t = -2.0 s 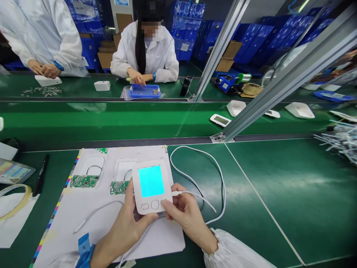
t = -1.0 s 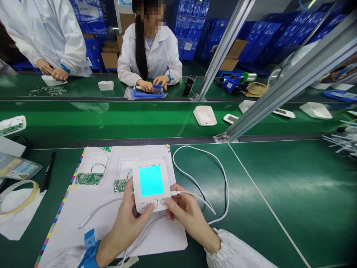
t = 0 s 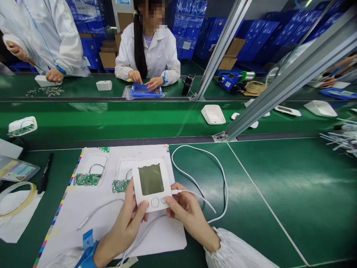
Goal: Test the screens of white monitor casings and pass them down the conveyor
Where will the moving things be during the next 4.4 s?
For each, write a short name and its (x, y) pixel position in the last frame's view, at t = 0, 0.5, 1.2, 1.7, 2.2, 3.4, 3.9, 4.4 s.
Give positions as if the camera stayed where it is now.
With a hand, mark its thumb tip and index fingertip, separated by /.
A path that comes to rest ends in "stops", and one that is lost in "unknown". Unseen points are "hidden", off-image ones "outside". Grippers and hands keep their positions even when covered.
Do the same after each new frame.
white monitor casing: (152, 185) (154, 186) (148, 182) (135, 109) stops
white monitor casing: (124, 176) (124, 176) (124, 176) (124, 176) (148, 183) (154, 184) (156, 181) (158, 179)
white monitor casing: (22, 126) (22, 126) (22, 126) (22, 126) (22, 126) (22, 126) (60, 123) (113, 155)
white charging cable: (225, 178) (225, 178) (227, 178) (228, 179) (230, 181) (227, 178) (222, 172) (218, 166)
left hand: (146, 197)/(135, 175) (150, 201)/(138, 175) (138, 185)/(133, 169) (128, 148)/(128, 144) (144, 178)/(139, 173) (158, 209)/(149, 177) (80, 116)/(81, 114) (112, 165)/(110, 158)
right hand: (166, 196)/(167, 202) (164, 197)/(170, 201) (172, 189)/(162, 207) (171, 190)/(159, 202) (174, 188)/(170, 210) (170, 192)/(169, 204) unknown

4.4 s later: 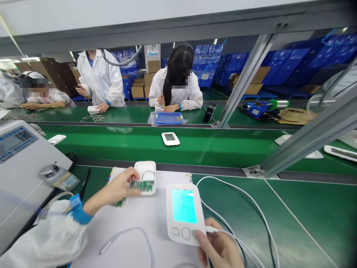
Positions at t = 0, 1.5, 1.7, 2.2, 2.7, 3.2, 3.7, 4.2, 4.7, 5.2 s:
white monitor casing: (186, 212) (179, 217) stops
white monitor casing: (144, 178) (146, 189) stops
white charging cable: (258, 211) (271, 229) stops
left hand: (139, 186)/(138, 179) (182, 243)/(168, 205) (182, 244)/(167, 206) (182, 243)/(167, 206) (182, 245)/(166, 204) (181, 246)/(167, 208) (175, 233)/(165, 208) (175, 234)/(164, 206) (175, 233)/(165, 205) (172, 232)/(163, 204)
right hand: (196, 229)/(199, 240) (190, 234)/(198, 238) (190, 235)/(198, 237) (189, 236)/(197, 238) (189, 236)/(197, 237) (189, 237)/(198, 242) (189, 239)/(192, 242) (192, 237)/(193, 240) (192, 237)/(192, 242) (194, 234)/(195, 238)

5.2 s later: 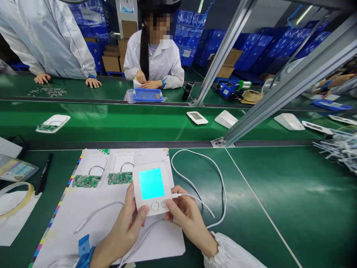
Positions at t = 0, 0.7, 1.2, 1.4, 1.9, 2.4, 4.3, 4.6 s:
white monitor casing: (152, 189) (142, 170) (179, 124) stops
white monitor casing: (121, 169) (121, 169) (125, 172) (131, 166) (148, 185) (150, 186) hidden (155, 183)
white charging cable: (223, 182) (221, 174) (231, 184) (235, 188) (231, 185) (229, 183) hidden (237, 189)
left hand: (147, 201)/(139, 180) (133, 168)/(132, 158) (133, 171)/(126, 173) (134, 166)/(124, 172) (147, 187)/(145, 173) (149, 193)/(144, 175) unknown
right hand: (167, 199)/(168, 202) (169, 194)/(168, 217) unknown

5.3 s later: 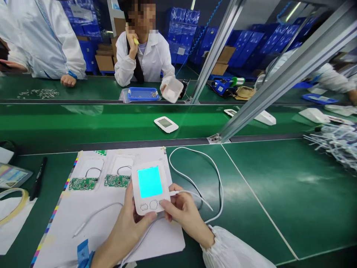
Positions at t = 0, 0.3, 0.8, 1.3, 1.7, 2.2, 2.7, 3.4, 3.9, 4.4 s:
left hand: (154, 206)/(136, 176) (154, 206)/(138, 176) (155, 207)/(138, 177) (154, 208)/(138, 178) (151, 204)/(137, 178) (148, 203)/(132, 178) stops
right hand: (160, 200)/(167, 200) (160, 200)/(166, 202) (160, 200)/(166, 201) (159, 201)/(167, 203) (159, 202)/(164, 204) (162, 201)/(164, 204) (163, 200)/(165, 203) (165, 198)/(167, 204) (161, 201)/(162, 208) (162, 199)/(162, 208)

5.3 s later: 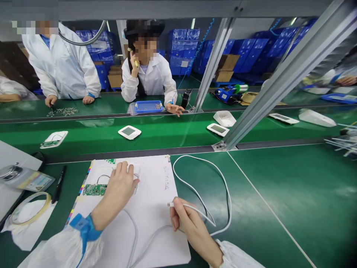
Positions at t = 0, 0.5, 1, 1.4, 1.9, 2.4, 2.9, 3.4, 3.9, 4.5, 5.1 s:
white monitor casing: (129, 179) (129, 179) (148, 190) (151, 192) (151, 192) (153, 192) stops
white charging cable: (227, 188) (224, 187) (228, 189) (226, 185) (225, 184) (224, 183) (220, 185) stops
left hand: (138, 176)/(137, 171) (136, 177)/(133, 178) (143, 188)/(141, 181) (147, 192)/(145, 178) (147, 192)/(144, 178) (155, 203)/(144, 179) (159, 212)/(142, 182) (159, 213)/(146, 185) stops
right hand: (175, 198)/(172, 222) (171, 201)/(170, 224) (173, 198)/(173, 222) (173, 196)/(177, 226) (173, 197)/(177, 228) (173, 196)/(173, 220) (165, 202)/(169, 210) stops

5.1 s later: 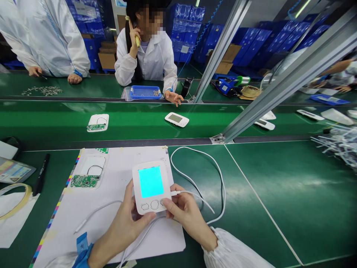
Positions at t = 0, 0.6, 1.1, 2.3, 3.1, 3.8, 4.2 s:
left hand: (157, 207)/(143, 177) (157, 207)/(142, 178) (154, 208)/(141, 178) (155, 205)/(142, 178) (152, 200)/(141, 179) (147, 199)/(139, 178) (147, 199)/(141, 179)

